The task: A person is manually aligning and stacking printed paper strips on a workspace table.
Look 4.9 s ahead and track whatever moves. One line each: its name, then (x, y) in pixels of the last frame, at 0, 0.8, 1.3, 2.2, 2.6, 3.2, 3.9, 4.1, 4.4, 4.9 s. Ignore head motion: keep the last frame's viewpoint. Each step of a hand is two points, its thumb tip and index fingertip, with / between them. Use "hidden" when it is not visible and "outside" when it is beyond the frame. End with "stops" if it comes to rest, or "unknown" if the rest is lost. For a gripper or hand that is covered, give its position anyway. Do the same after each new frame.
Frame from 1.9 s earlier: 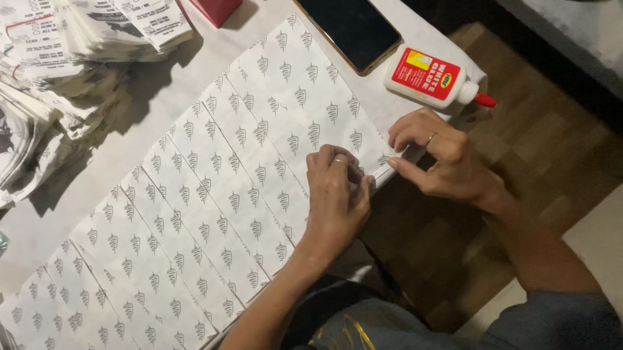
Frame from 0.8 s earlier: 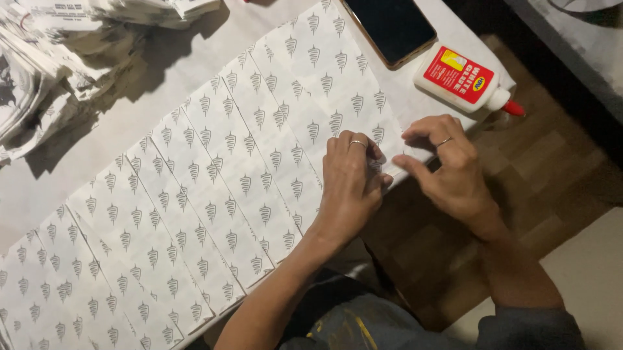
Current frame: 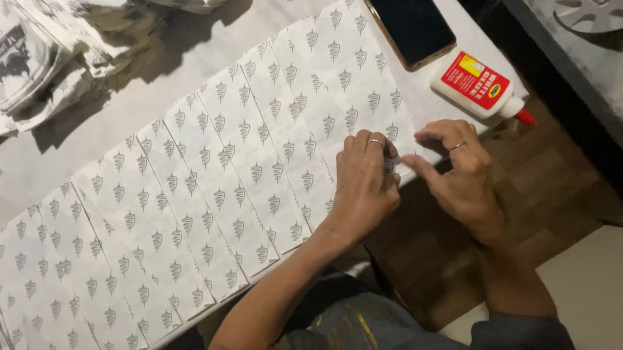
white printed tapered paper sleeve: (355, 83) (377, 90) stops
white printed tapered paper sleeve: (313, 107) (326, 116) (328, 112) (334, 112) (334, 114) (331, 113) (326, 118) (324, 117) stops
left hand: (396, 180)/(391, 162) (353, 205)/(357, 196) (353, 200)/(346, 201) (358, 194)/(353, 205) (357, 198)/(351, 203) (375, 193)/(350, 186) (358, 204)/(360, 198) (322, 220)/(319, 212) (313, 231)/(308, 225) (316, 223)/(316, 218)
right hand: (401, 156)/(417, 137) (387, 192)/(372, 185) (378, 190)/(377, 184) (387, 185)/(383, 185) (378, 183)/(380, 178) (376, 176)/(378, 166) (376, 174)/(376, 169) (361, 202)/(360, 196) (342, 210)/(334, 205) (343, 221)/(332, 212)

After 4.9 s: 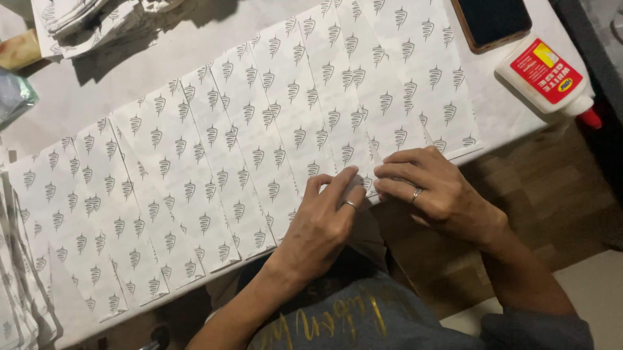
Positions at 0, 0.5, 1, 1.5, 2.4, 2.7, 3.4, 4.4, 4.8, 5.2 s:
white printed tapered paper sleeve: (337, 100) (336, 99) (343, 99) (345, 102) (346, 107) (346, 106) (345, 106) (338, 112) (338, 109) (352, 105)
white printed tapered paper sleeve: (299, 112) (299, 112) (299, 112) (299, 112) (299, 112) (299, 112) (299, 112) (299, 112) (299, 112) (292, 123)
left hand: (361, 194)/(362, 189) (362, 195)/(362, 189) (361, 198)/(361, 192) (366, 202)/(359, 199) (353, 200)/(353, 202) (366, 193)/(355, 192) (368, 193)/(357, 188) (302, 223)/(303, 216) (306, 222)/(304, 219) (316, 216)/(318, 210)
right hand: (391, 196)/(377, 186) (397, 204)/(381, 185) (398, 196)/(387, 188) (412, 202)/(390, 185) (368, 184)/(377, 171) (380, 177)/(380, 173) (382, 179)/(384, 173) (337, 194)/(340, 183) (353, 175)/(348, 166) (334, 210)/(330, 205)

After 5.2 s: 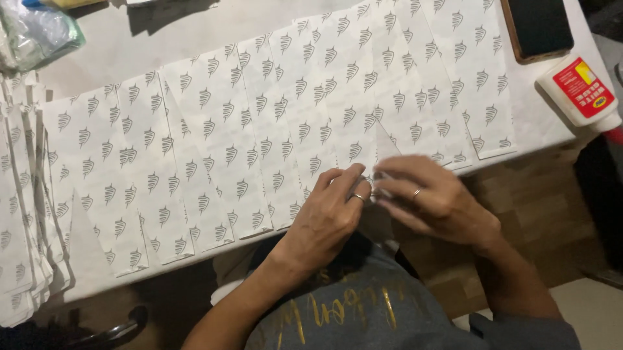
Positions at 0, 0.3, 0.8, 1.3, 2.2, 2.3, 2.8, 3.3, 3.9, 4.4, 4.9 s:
white printed tapered paper sleeve: (346, 102) (346, 101) (346, 102) (347, 102) (359, 100) (358, 101) (357, 104) (356, 105) stops
left hand: (364, 192)/(367, 186) (362, 191)/(364, 186) (364, 192)/(363, 185) (367, 191)/(365, 184) (372, 201)/(371, 199) (374, 198)/(371, 196) (369, 193)/(360, 200) (369, 194)/(362, 201) (355, 200)/(360, 191) (365, 200)/(359, 187) (373, 199)/(360, 187)
right hand: (385, 187)/(384, 181) (383, 195)/(379, 189) (390, 192)/(378, 185) (386, 194)/(378, 188) (419, 215)/(397, 190) (412, 197)/(396, 190) (392, 188)/(397, 189) (392, 186)/(399, 189) (390, 183)/(394, 171) (389, 186)/(393, 176) (385, 187)/(391, 175)

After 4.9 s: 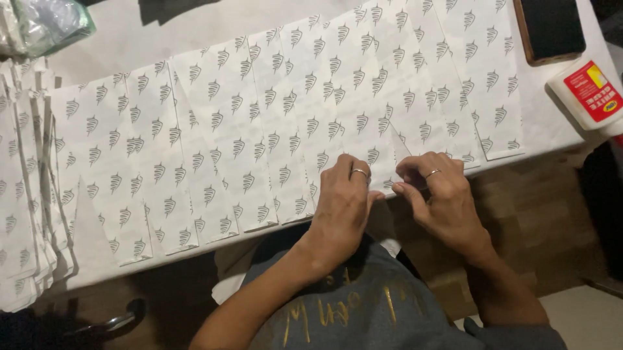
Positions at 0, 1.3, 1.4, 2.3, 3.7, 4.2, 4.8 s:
white printed tapered paper sleeve: (362, 102) (465, 68) (466, 74) stops
white printed tapered paper sleeve: (315, 112) (315, 112) (315, 112) (311, 106) (338, 101) stops
left hand: (381, 196)/(367, 184) (313, 208)/(315, 201) (313, 209)/(318, 204) (327, 204)/(328, 202) (354, 199)/(352, 195) (349, 194)/(346, 197) (351, 195)/(344, 201)
right hand: (392, 186)/(399, 173) (478, 138)/(494, 121) (456, 140)/(458, 134) (351, 199)/(343, 197) (394, 223)/(377, 191) (376, 187)/(381, 185) (364, 188)/(381, 187)

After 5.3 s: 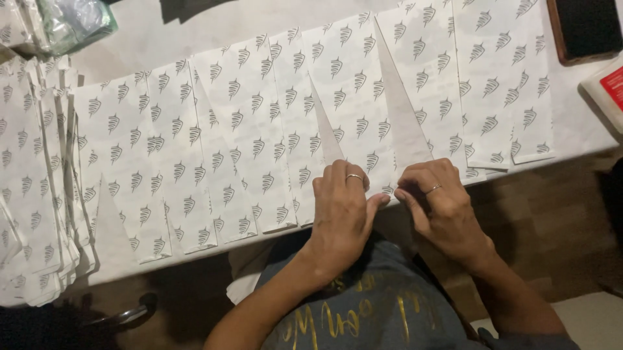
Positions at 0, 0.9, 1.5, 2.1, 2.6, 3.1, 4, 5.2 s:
white printed tapered paper sleeve: (354, 104) (356, 110) (357, 114) (359, 117) (354, 115) (354, 117) (457, 111) (457, 111)
white printed tapered paper sleeve: (298, 124) (298, 124) (298, 124) (298, 124) (298, 124) (298, 124) (286, 128) (315, 120)
left hand: (387, 196)/(366, 190) (366, 207)/(364, 191) (363, 204)/(361, 190) (358, 199)/(360, 189) (369, 203)/(361, 189) (369, 205)/(362, 190) (326, 242)/(297, 236) (338, 223)/(334, 219)
right hand: (397, 189)/(401, 188) (379, 179)/(391, 171) (386, 172)/(390, 145) (400, 185)/(400, 163) (373, 162)/(386, 128) (382, 143)/(389, 111) (336, 242)/(326, 225) (365, 230)/(363, 222)

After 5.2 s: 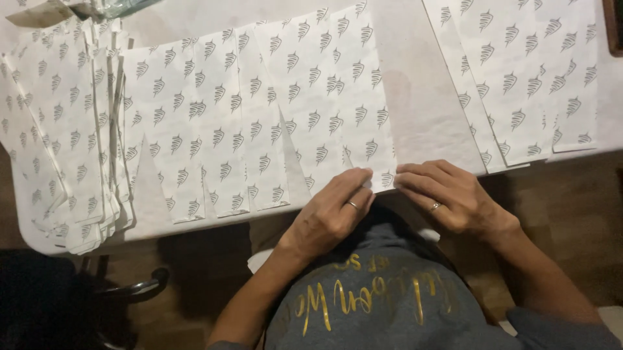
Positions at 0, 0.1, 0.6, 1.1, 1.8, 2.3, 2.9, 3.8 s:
left hand: (375, 190)/(372, 186) (379, 191)/(376, 187) (380, 190)/(375, 185) (374, 186)/(364, 194) (373, 189)/(364, 195) (372, 191)/(362, 179) stops
right hand: (405, 196)/(401, 190) (410, 198)/(406, 191) (414, 189)/(405, 186) (402, 181)/(403, 179) (398, 179)/(404, 180) (389, 176)/(402, 166) (395, 171)/(404, 160) (394, 167)/(400, 145)

